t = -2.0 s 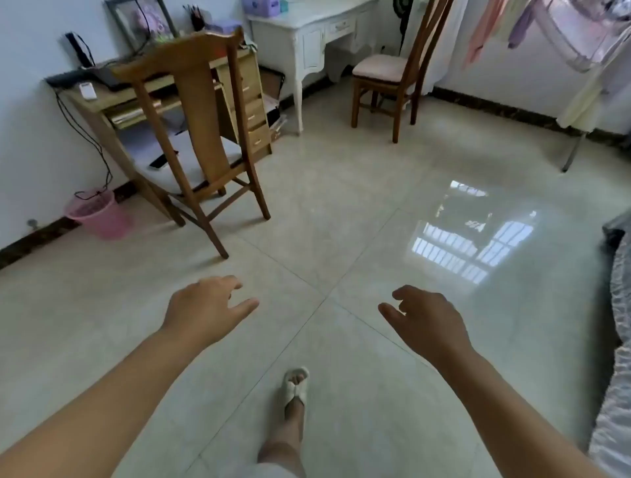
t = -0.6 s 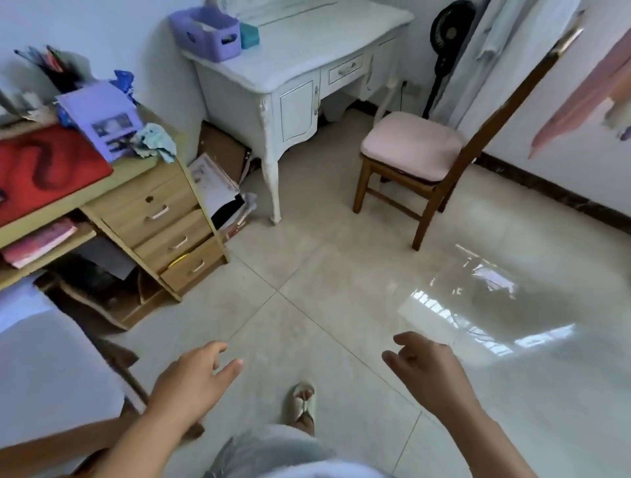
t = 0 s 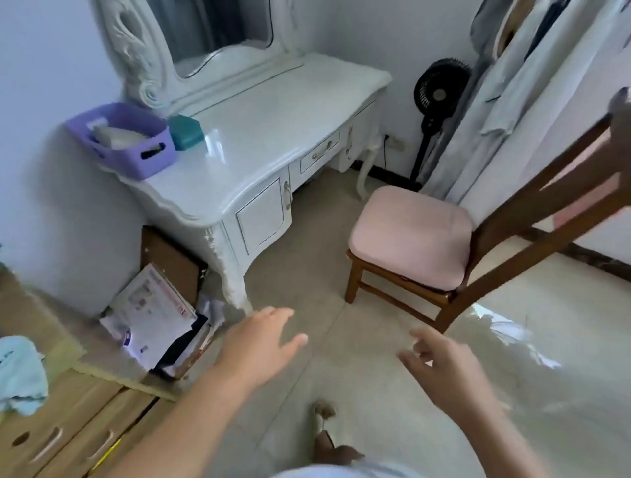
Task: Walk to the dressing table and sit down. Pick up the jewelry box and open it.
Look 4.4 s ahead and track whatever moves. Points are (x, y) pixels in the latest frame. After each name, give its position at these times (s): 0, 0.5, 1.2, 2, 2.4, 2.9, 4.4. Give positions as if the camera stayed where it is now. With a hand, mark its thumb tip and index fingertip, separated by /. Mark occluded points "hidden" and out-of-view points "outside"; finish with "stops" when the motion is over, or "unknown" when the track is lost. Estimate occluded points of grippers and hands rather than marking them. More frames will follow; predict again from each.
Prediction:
teal jewelry box: (185, 131) (185, 131) (185, 131) (185, 131) (185, 131) (185, 131) (234, 105)
left hand: (308, 327)/(296, 301) (202, 185)/(193, 184) (253, 99)/(246, 101) (301, 116)/(292, 120) (305, 118)/(291, 118) (307, 117)/(293, 117) (249, 117)/(220, 95)
right hand: (397, 349)/(404, 329) (267, 162)/(271, 158) (273, 99)/(272, 100) (308, 103)/(303, 106) (309, 109)/(305, 109) (302, 107)/(296, 107) (248, 112)/(221, 83)

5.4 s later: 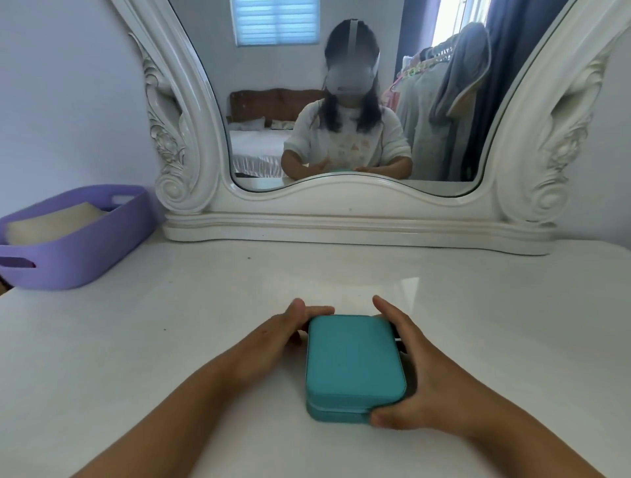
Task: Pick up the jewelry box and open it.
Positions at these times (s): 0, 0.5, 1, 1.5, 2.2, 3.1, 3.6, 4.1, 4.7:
teal jewelry box: (354, 367) (355, 377) (351, 347) (352, 339) (346, 328) (340, 338) (341, 352) (345, 357) (318, 368)
left hand: (316, 304)/(340, 307) (306, 335)/(332, 337) (303, 375)/(314, 348) (333, 367)/(338, 346) (334, 382)/(342, 293) (324, 386)/(335, 299) (318, 401)/(338, 311) (334, 385)/(335, 311) (285, 272)/(274, 326)
right hand: (367, 425)/(371, 296) (374, 432)/(364, 307) (351, 397)/(375, 298) (353, 383)/(333, 336) (356, 373)/(340, 371) (368, 392)/(387, 383) (393, 321)/(397, 331) (379, 336)/(372, 294) (334, 460)/(361, 301)

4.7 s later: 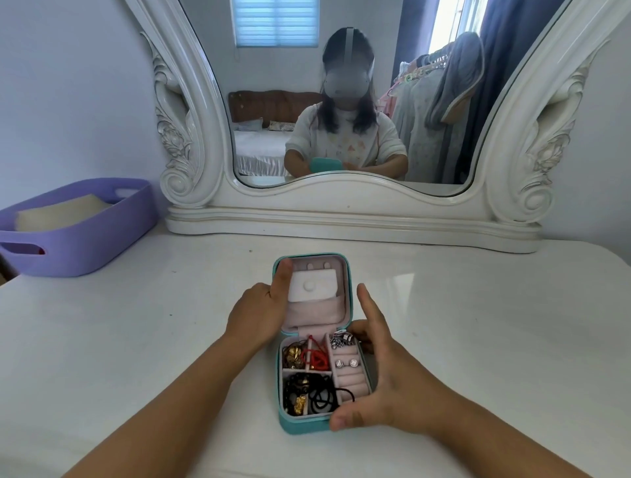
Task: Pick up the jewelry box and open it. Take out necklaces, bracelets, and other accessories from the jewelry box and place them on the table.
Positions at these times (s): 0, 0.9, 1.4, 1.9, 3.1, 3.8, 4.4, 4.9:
teal jewelry box: (317, 347) (323, 346) (278, 321) (278, 321) (278, 321) (278, 321) (278, 321) (280, 327)
silver chain necklace: (342, 340) (344, 344) (349, 342) (380, 291) (380, 327) (388, 369) (389, 387) (382, 401)
left hand: (288, 259)/(276, 311) (299, 275)/(282, 282) (345, 332)/(341, 319) (388, 304)/(375, 320) (379, 324)/(372, 325) (399, 379)/(388, 371) (406, 392)/(384, 371) (282, 275)/(286, 268)
right hand: (332, 426)/(358, 286) (345, 348)/(346, 340) (358, 322)/(359, 325) (386, 257)/(377, 263) (412, 283)/(406, 288) (394, 314)/(393, 320) (395, 313)/(393, 296) (379, 299)/(375, 284)

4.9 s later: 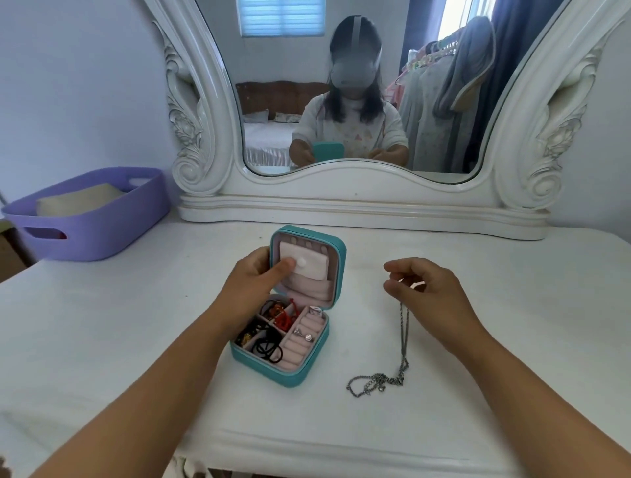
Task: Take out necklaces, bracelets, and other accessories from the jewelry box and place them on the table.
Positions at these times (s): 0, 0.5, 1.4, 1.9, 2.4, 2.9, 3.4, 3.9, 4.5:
red cord necklace with gold pendant: (285, 316) (285, 316) (287, 309) (345, 264) (423, 297) (459, 301) (470, 288) (469, 318) (449, 329)
left hand: (293, 257)/(296, 251) (275, 260)/(280, 253) (289, 314)/(300, 300) (363, 292)/(345, 260) (415, 299)/(431, 281) (448, 298)/(447, 265) (439, 309)/(444, 298) (454, 350)/(473, 336) (477, 390)/(469, 368)
right hand: (387, 280)/(383, 265) (312, 340)/(309, 328) (292, 302)/(292, 307) (350, 257)/(350, 258) (450, 259)/(452, 252) (463, 280)/(455, 281) (482, 266)/(480, 272) (476, 284)/(470, 275) (462, 296)/(451, 274)

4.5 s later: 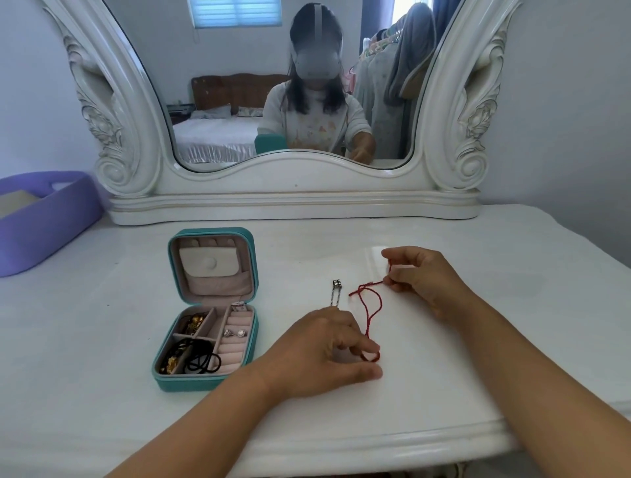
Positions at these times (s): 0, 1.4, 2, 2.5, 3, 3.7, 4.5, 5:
red cord necklace with gold pendant: (371, 311) (353, 310) stops
black and gold bead bracelet: (174, 360) (174, 360) (165, 338) (170, 277) (360, 289) (419, 331) (408, 335) (408, 335)
left hand: (384, 368)/(385, 348) (169, 333)/(198, 324) (171, 320)/(161, 332) (170, 251)/(180, 258) (347, 286)/(346, 273) (411, 314)/(405, 298) (210, 302)/(215, 297) (181, 314)/(193, 307)
right hand: (391, 278)/(380, 257) (229, 335)/(220, 326) (215, 328)/(211, 325) (179, 281)/(173, 261) (369, 278)/(369, 274) (431, 324)/(423, 312) (259, 319)/(256, 321) (201, 326)/(190, 325)

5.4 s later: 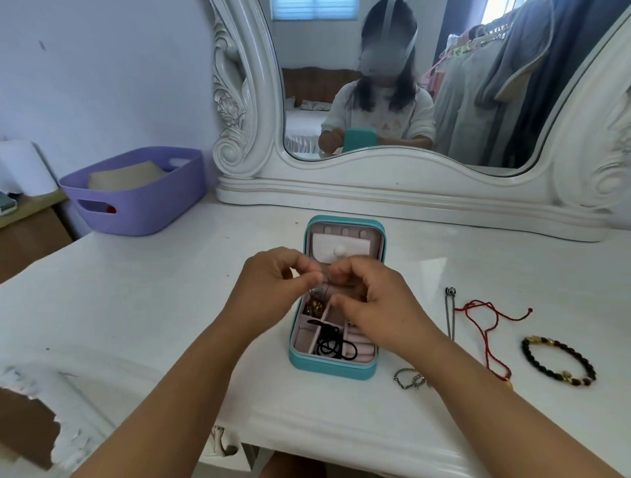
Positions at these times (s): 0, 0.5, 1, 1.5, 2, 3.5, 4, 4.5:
thin dark cord necklace with amber pendant: (315, 302) (336, 280) (410, 283) (366, 280) (373, 281) (460, 270) (466, 271) (449, 272)
left hand: (321, 275)/(321, 278) (343, 200)/(345, 201) (399, 295)/(411, 285) (375, 256)/(396, 268) (367, 244)/(406, 258) (436, 257)/(450, 259) (474, 259)/(473, 268) (460, 268)/(460, 264)
right hand: (330, 296)/(323, 273) (331, 266)/(322, 264) (405, 197)/(388, 194) (412, 228)/(399, 224) (392, 268)/(406, 291) (474, 277)/(473, 261) (474, 277)/(478, 268) (488, 266)/(478, 252)

